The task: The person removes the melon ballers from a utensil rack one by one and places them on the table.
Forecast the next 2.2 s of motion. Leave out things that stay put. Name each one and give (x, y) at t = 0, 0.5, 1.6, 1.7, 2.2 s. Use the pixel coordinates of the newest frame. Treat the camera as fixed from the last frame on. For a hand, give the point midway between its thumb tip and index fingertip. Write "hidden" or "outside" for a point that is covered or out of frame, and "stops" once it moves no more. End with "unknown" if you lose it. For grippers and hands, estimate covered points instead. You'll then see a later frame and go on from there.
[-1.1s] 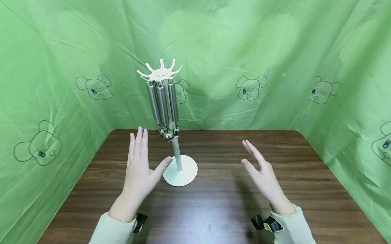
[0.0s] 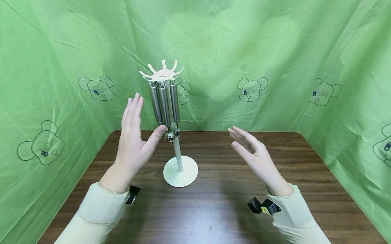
left hand: (150, 112) (145, 91) (161, 77) (162, 76) (164, 75)
right hand: (232, 136) (222, 128) (192, 125) (190, 122) (182, 111)

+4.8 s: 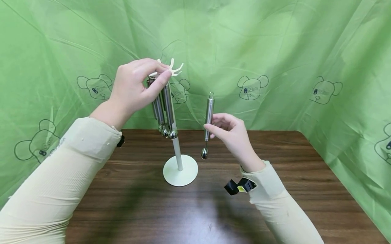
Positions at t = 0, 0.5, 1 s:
small oval steel melon baller: (208, 126) (213, 137) (217, 148)
right hand: (206, 123) (211, 133) (215, 143)

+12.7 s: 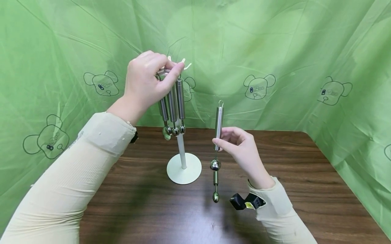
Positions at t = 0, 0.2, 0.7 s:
large round steel melon baller: (218, 136) (219, 139) (223, 145)
right hand: (215, 138) (217, 140) (221, 147)

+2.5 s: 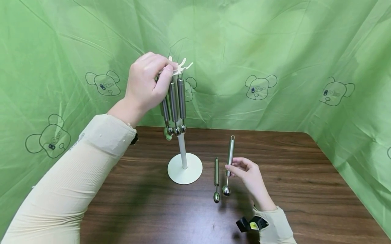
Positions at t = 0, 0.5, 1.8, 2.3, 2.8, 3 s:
large round steel melon baller: (230, 165) (228, 168) (227, 176) (227, 179) stops
right hand: (228, 165) (227, 167) (226, 175) (226, 177) stops

